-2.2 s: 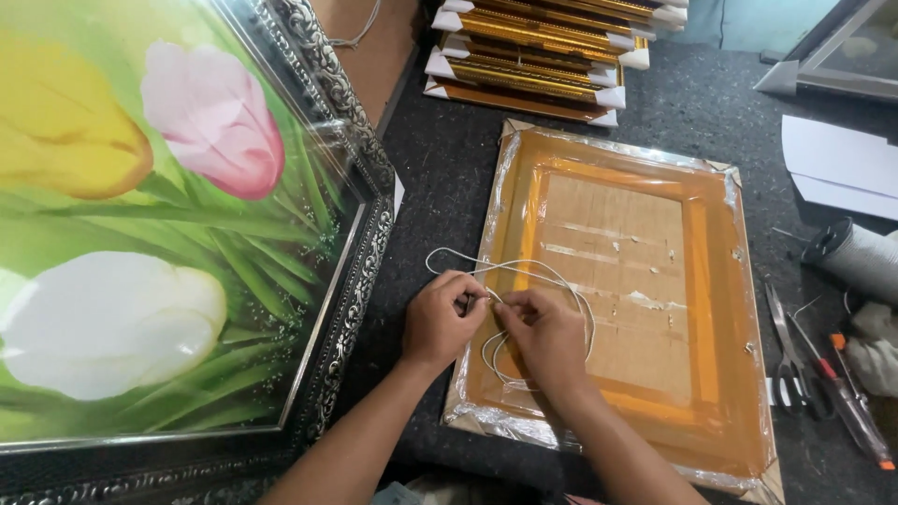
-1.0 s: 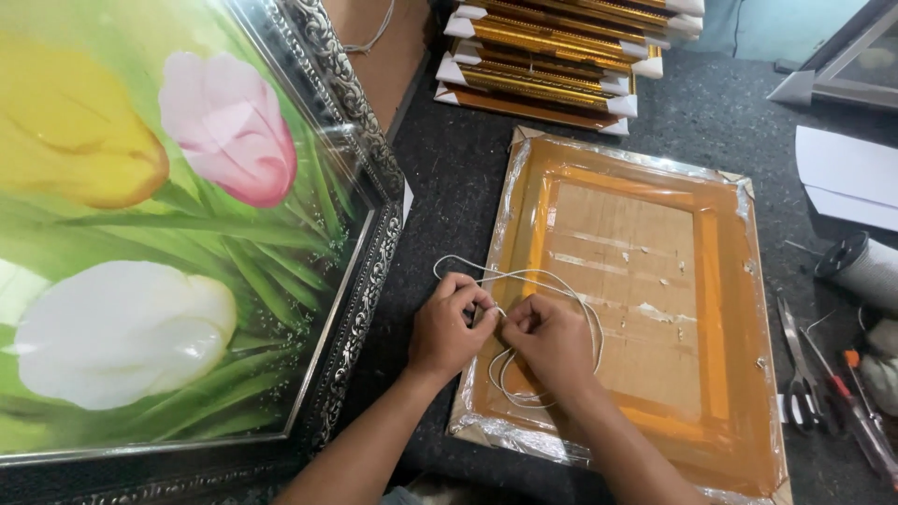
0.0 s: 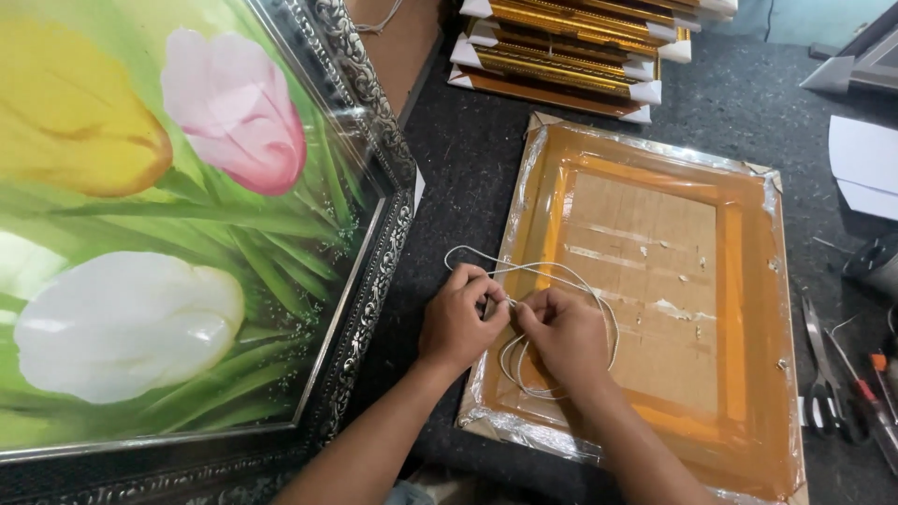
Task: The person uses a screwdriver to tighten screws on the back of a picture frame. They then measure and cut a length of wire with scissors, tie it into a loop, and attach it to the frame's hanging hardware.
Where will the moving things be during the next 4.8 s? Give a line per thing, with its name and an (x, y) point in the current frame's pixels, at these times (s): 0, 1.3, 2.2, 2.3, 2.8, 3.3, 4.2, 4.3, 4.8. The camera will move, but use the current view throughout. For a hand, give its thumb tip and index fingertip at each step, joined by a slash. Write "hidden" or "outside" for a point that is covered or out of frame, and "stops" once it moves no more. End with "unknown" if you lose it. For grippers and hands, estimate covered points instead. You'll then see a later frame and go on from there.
left hand: (503, 309)/(496, 305) (494, 301)/(498, 289) (504, 300)/(506, 297) (504, 298)/(505, 298) (478, 269)/(486, 272) (482, 272)/(479, 261) (516, 309)/(511, 301) (512, 309)/(510, 299) (501, 305)/(497, 300)
right hand: (517, 309)/(523, 310) (508, 311)/(513, 304) (507, 317)/(515, 305) (508, 318)/(517, 302) (523, 304)/(523, 291) (503, 319)/(514, 312) (524, 305)/(534, 304) (523, 307)/(544, 303) (528, 308)/(537, 308)

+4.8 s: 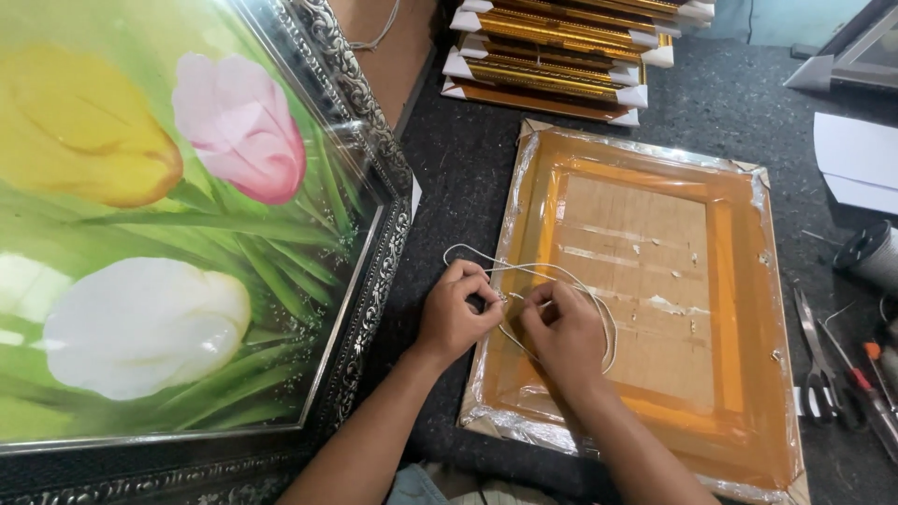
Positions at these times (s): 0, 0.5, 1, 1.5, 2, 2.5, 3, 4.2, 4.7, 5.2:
right hand: (524, 307)/(532, 306) (512, 307)/(523, 311) (509, 315)/(516, 312) (510, 310)/(517, 308) (515, 300)/(521, 298) (505, 315)/(507, 301) (516, 314)/(524, 312) (504, 307)/(510, 305) stops

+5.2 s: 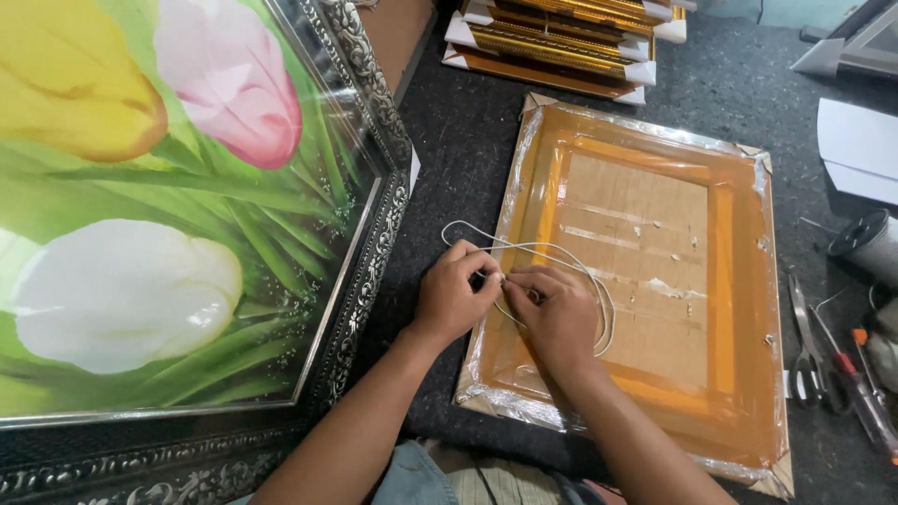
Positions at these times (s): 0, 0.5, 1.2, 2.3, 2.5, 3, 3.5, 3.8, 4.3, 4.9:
white hanging cord: (528, 265) (520, 265) (511, 275) (614, 285) (694, 287) (747, 330) (709, 376) (723, 383) (728, 355) (652, 340)
left hand: (496, 278)/(497, 277) (476, 256)/(481, 256) (457, 268)/(461, 260) (470, 324)/(481, 322) (546, 308)/(553, 304) (742, 361)/(735, 367) (770, 416)/(763, 417) (803, 415)/(775, 412) (834, 384)/(825, 381) (690, 375)/(688, 378)
right hand: (505, 288)/(506, 281) (520, 279)/(517, 268) (548, 267)/(539, 265) (746, 286)/(770, 273) (826, 278)/(841, 262) outside/(888, 285) (782, 408)/(740, 385) (785, 422)/(775, 396) (828, 371)/(826, 342) (749, 396)/(740, 359)

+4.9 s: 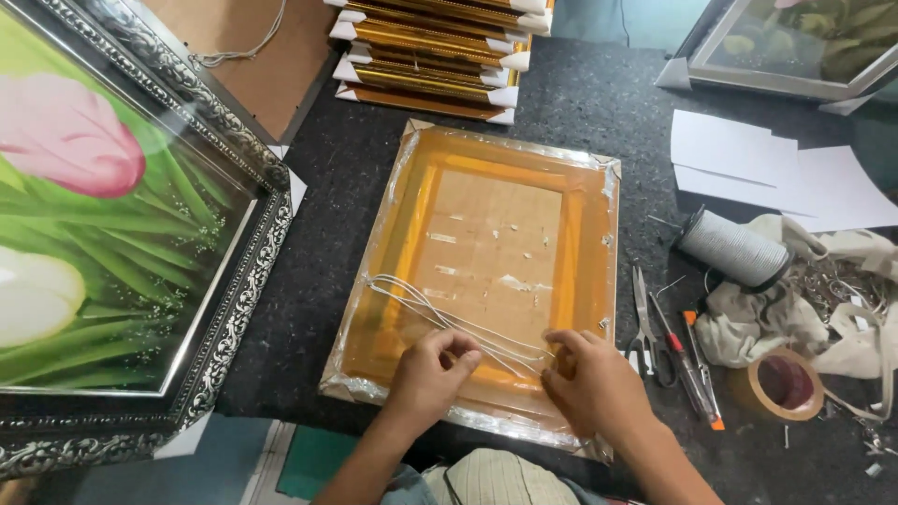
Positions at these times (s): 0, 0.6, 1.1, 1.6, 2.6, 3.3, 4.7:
white hanging cord: (460, 327) (444, 332) (444, 329) (569, 242) (590, 347) (556, 364) (558, 368)
left hand: (477, 353)/(478, 356) (504, 375)/(503, 373) (428, 323)/(429, 303) (381, 304)/(355, 256) (581, 320)/(583, 323) (596, 319)/(601, 319) (598, 324)/(602, 318)
right hand: (543, 370)/(546, 341) (528, 334)/(509, 322) (503, 355)/(511, 361) (833, 227)/(828, 240) (799, 333)/(803, 307) (644, 329)/(638, 327) (658, 334)/(652, 334)

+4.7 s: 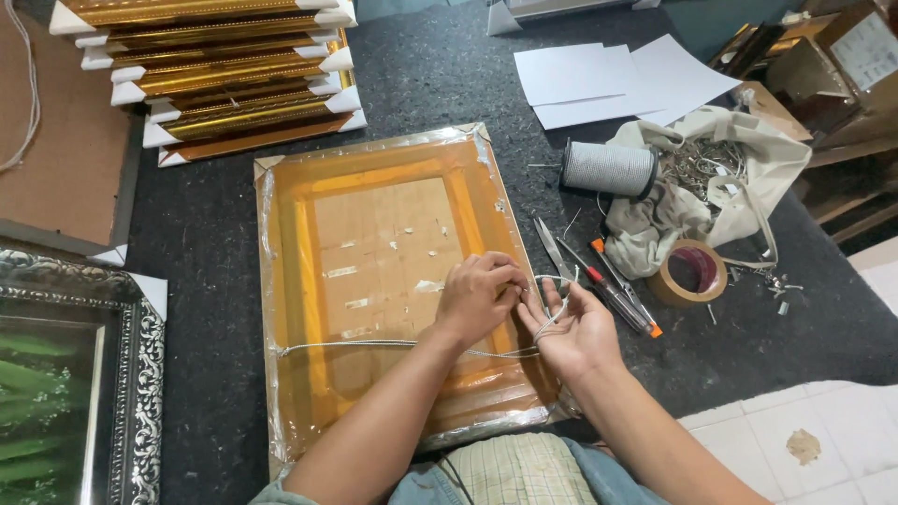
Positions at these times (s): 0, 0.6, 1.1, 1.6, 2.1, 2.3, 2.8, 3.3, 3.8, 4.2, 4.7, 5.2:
white hanging cord: (500, 353) (498, 354) (495, 354) (494, 361) (494, 363) (494, 366) (487, 362) stops
left hand: (519, 294)/(520, 288) (519, 292)/(522, 284) (511, 269)/(520, 262) (532, 316)/(524, 300) (527, 327)/(526, 307) (526, 334)/(525, 312) (515, 290)/(521, 285) stops
right hand: (572, 283)/(568, 284) (567, 280)/(563, 278) (564, 296)/(569, 291) (534, 334)/(542, 328) (545, 349)/(540, 329) (522, 345)/(529, 309) (535, 316)/(541, 318) (528, 309)/(536, 319) (527, 304)/(533, 315) (530, 307)/(536, 314) (537, 304)/(537, 312) (532, 313)/(538, 309)

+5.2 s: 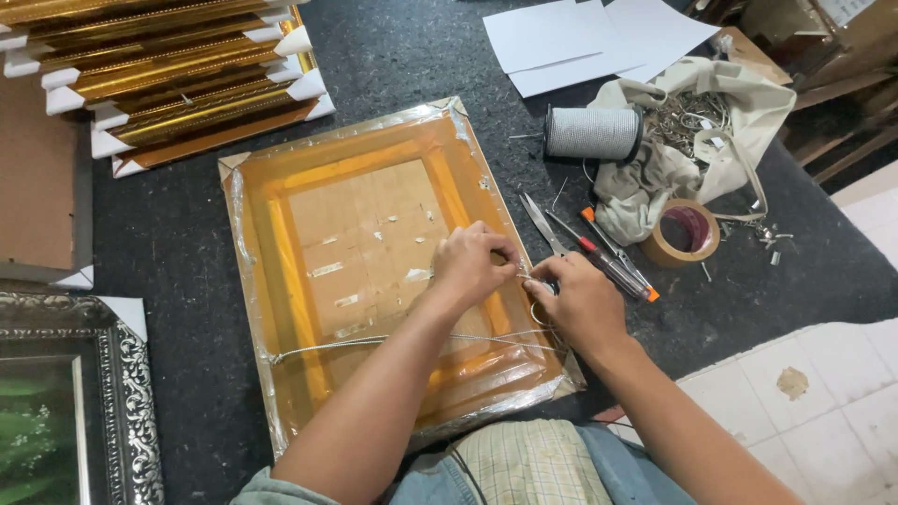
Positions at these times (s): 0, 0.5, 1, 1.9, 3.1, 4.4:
left hand: (514, 267)/(511, 263) (513, 268)/(512, 264) (513, 269)/(512, 264) (515, 268)/(510, 265) (514, 270)/(510, 267) (498, 253)/(498, 252)
right hand: (531, 286)/(537, 282) (527, 281)/(533, 290) (526, 279)/(530, 291) (522, 280)/(531, 283) (521, 274)/(525, 273) (565, 257)/(566, 256)

